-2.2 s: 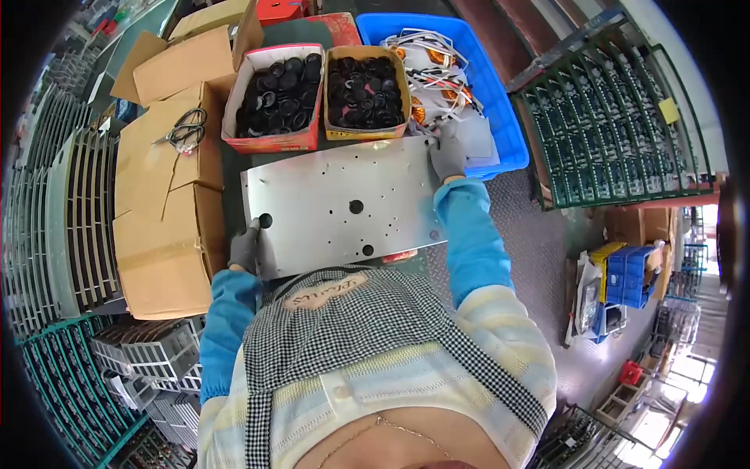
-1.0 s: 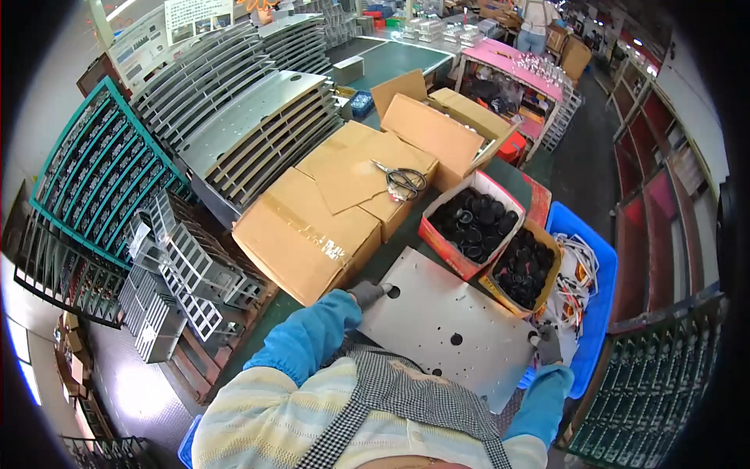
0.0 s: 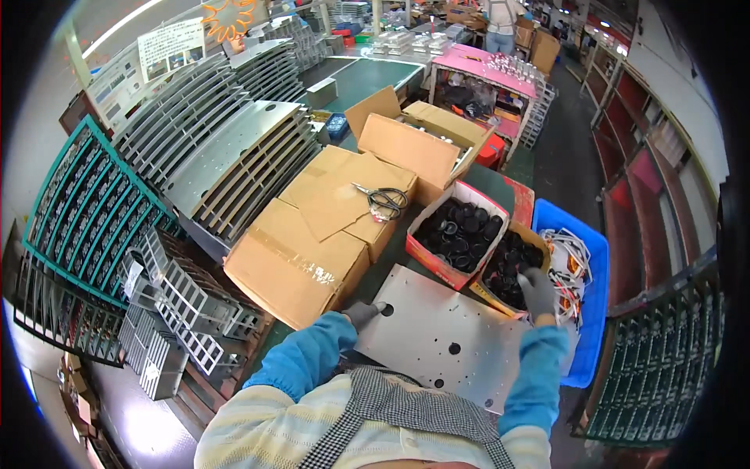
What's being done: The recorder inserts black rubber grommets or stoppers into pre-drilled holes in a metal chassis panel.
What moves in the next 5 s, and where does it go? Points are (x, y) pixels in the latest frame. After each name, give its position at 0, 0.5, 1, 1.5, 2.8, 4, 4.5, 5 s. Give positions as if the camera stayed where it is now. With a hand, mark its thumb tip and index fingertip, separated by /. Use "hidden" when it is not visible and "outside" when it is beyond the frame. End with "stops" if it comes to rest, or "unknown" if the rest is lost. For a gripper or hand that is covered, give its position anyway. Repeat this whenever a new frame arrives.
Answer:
left hand: (385, 307)/(376, 316) (387, 305)/(375, 316) (387, 313)/(373, 320) (382, 303)/(367, 309) stops
right hand: (522, 283)/(529, 277) (489, 280)/(494, 272) (515, 284)/(515, 278) (487, 363)/(488, 362) (447, 387)/(451, 380) (491, 406)/(496, 408) (484, 405)/(492, 405) (491, 406)/(498, 402)

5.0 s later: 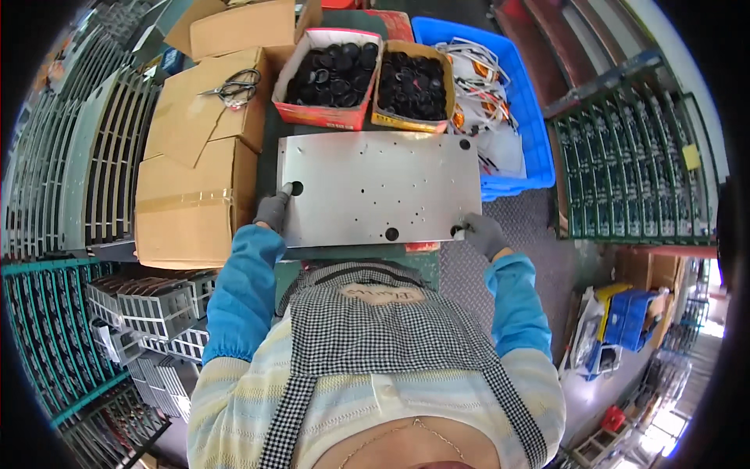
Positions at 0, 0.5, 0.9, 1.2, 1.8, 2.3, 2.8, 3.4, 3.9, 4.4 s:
perforated metal chassis panel: (380, 189) (380, 189) (380, 189) (380, 189) (380, 189) (380, 189) (380, 189) (377, 187) (394, 187) (368, 159)
small black rubber grommet: (464, 144) (464, 144) (464, 144) (464, 144) (464, 144) (464, 144) (464, 144) (465, 143) (493, 163) (499, 102)
small black rubber grommet: (391, 234) (391, 234) (391, 234) (391, 234) hidden hidden hidden (395, 234) (405, 249) (413, 237)
small black rubber grommet: (456, 231) (457, 231) (455, 231) (453, 230) (449, 230) (449, 230) hidden hidden (451, 248) (482, 223)
large black rubber grommet: hidden hidden hidden hidden (294, 184) (299, 187) (294, 192) (305, 193) (330, 193) (282, 180)
left hand: (290, 185)/(280, 198) (294, 185)/(288, 199) (298, 188)/(291, 199) (306, 190)/(298, 199) (291, 186)/(292, 190) (300, 191)/(299, 192) (292, 190)/(295, 194) (297, 189)/(298, 190) (312, 217)/(328, 174) (233, 231)/(251, 173)
right hand: (461, 233)/(466, 226) (460, 219)/(461, 211) (340, 89)/(344, 81) (340, 85)/(338, 79) (299, 181)/(302, 175) (305, 186)/(310, 180) (301, 200)/(301, 185) (307, 178)/(305, 174) (405, 255)/(402, 268) (409, 241)/(417, 233)

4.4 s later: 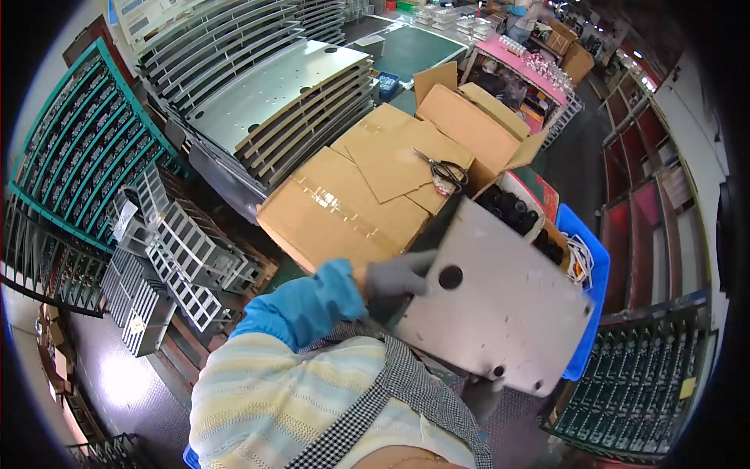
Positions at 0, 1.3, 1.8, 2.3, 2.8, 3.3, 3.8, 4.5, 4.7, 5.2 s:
perforated metal chassis panel: (502, 303) (281, 80) (283, 80) (283, 80) (283, 80) (283, 80) (283, 80) (283, 80) (283, 80) hidden
small black rubber grommet: (587, 311) (339, 54) hidden hidden hidden hidden hidden hidden hidden hidden
large black rubber grommet: (450, 277) (219, 110) (225, 114) (225, 114) (225, 114) (225, 114) hidden hidden hidden hidden
red box of large grommets: (511, 208) (511, 208) (511, 208) (507, 225) (508, 216) (506, 219) (506, 219) hidden hidden hidden
yellow box of small grommets: (551, 245) (551, 245) (551, 245) (544, 268) (547, 251) (540, 271) hidden hidden hidden hidden
left hand: (435, 296)/(456, 264) (218, 118)/(217, 114) (252, 177)/(248, 163) (452, 224)/(435, 213) (485, 237)/(470, 222) (355, 342)/(372, 327) (210, 327)/(210, 332) (200, 368)/(199, 367) (192, 377)/(192, 377) (192, 404)/(194, 400)
right hand: (485, 371)/(487, 369) (394, 301)/(392, 286) (446, 312)/(451, 296) (540, 295)/(543, 287) (550, 285)/(553, 278) (490, 293)/(485, 287) (235, 317)/(229, 306) (179, 307)/(181, 305) (164, 327)/(169, 325) (135, 345)/(137, 338)

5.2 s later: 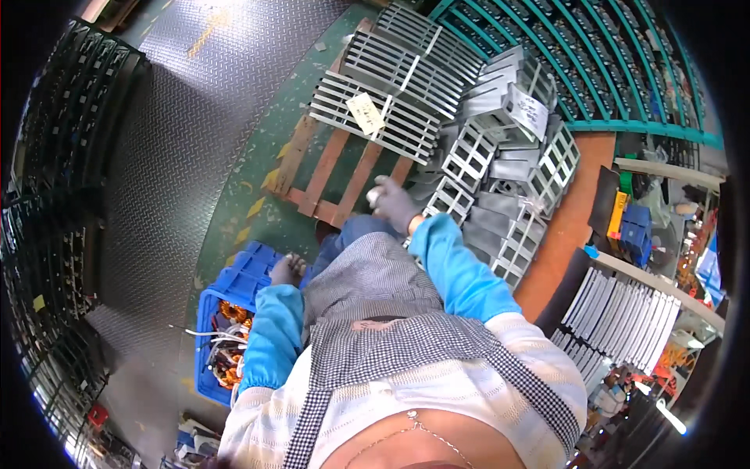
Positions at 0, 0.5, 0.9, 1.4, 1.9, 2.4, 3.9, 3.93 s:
yellow paper tag: (366, 114) (363, 112) (384, 118) (458, 215) (493, 217) (445, 197) stops
bundle of metal chassis panels: (374, 118) (374, 118) (374, 118) (376, 122) (389, 127) (371, 130) (363, 142) (362, 139)
white packing strap: hidden hidden (387, 124) (385, 118) (398, 122) (381, 124) (373, 140) (370, 136)
left hand: (287, 256)/(293, 255) (281, 194)/(284, 196) (299, 105)/(301, 119) (303, 89)/(306, 107) (330, 77)/(330, 90) (311, 77)/(313, 84) (310, 85)/(313, 92) (307, 82)/(310, 90)
right hand: (369, 196)/(374, 181) (369, 122)/(384, 107) (390, 124)/(394, 123) (457, 218)/(459, 224) (470, 225)/(479, 227) (461, 228)/(463, 229) (430, 126)/(424, 134) (428, 124)/(422, 133)

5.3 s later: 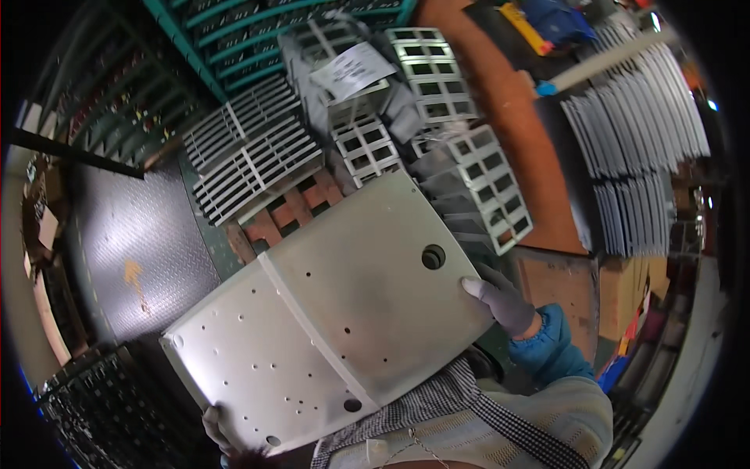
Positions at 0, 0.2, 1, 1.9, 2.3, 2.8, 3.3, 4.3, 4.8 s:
bundle of metal chassis panels: (330, 314) (382, 361) (544, 339) (577, 405) (591, 413) (605, 409) (597, 397) (606, 401) (620, 380)
white packing strap: (314, 333) (384, 382) (545, 349) (581, 414) (591, 423) (610, 415) (614, 397) (616, 399) (630, 384)
left hand: (250, 433)/(213, 419) (234, 454)/(234, 412) outside outside/(522, 468) outside (574, 466)/(564, 456) (583, 437)/(579, 428) (582, 439)/(582, 428) (608, 404)/(609, 395)
right hand: (468, 279)/(456, 271) (532, 325)/(514, 314) (619, 304)/(599, 302) (620, 367)/(609, 363) (627, 378)/(618, 373) (638, 376)/(630, 374) (640, 344)/(635, 338) (621, 402)/(617, 395) (633, 367)/(626, 368)

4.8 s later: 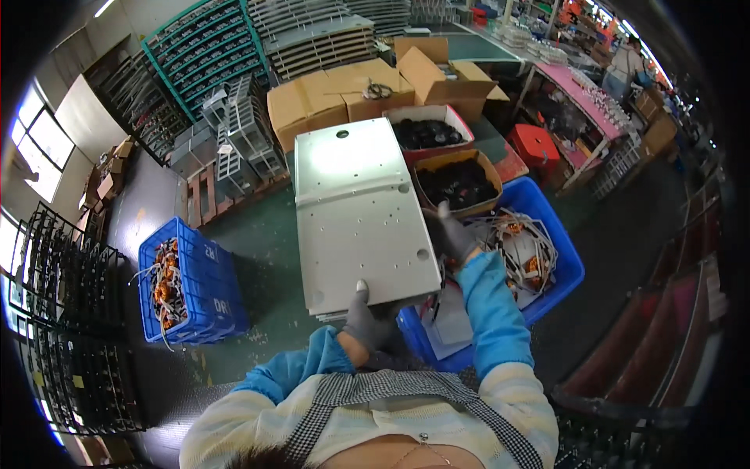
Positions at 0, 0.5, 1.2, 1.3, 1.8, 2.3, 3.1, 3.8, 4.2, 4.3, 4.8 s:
bundle of metal chassis panels: (361, 213) (356, 215) (367, 214) (366, 212) (363, 213) (347, 198) (351, 192) stops
black-handled scissors: (376, 90) (376, 90) (376, 90) (376, 90) (376, 90) (376, 90) (367, 92) (371, 168) (349, 188) (350, 177) (321, 92)
white packing strap: (354, 191) (345, 189) (334, 185) (335, 184) (341, 179) (328, 161) (306, 167) (306, 167) (329, 158) (321, 160) hidden
left hand: (359, 281)/(384, 277) (387, 291)/(416, 304) (303, 130)/(306, 128) (312, 128)/(317, 130) (341, 129)/(344, 149) (310, 122)/(316, 139) (314, 141)/(322, 155) (314, 166)/(323, 177) (316, 169)/(323, 180) (313, 168)/(322, 179) (268, 127)/(283, 127)
right hand: (436, 203)/(414, 212) (440, 315)/(422, 298) (426, 300)/(422, 280) (424, 293)/(418, 272) (414, 299)/(416, 277) (412, 258)/(410, 253) (359, 98)/(369, 96) (347, 158)/(365, 162) (325, 178)/(347, 183) (335, 168)/(345, 168) (318, 89)/(325, 85)

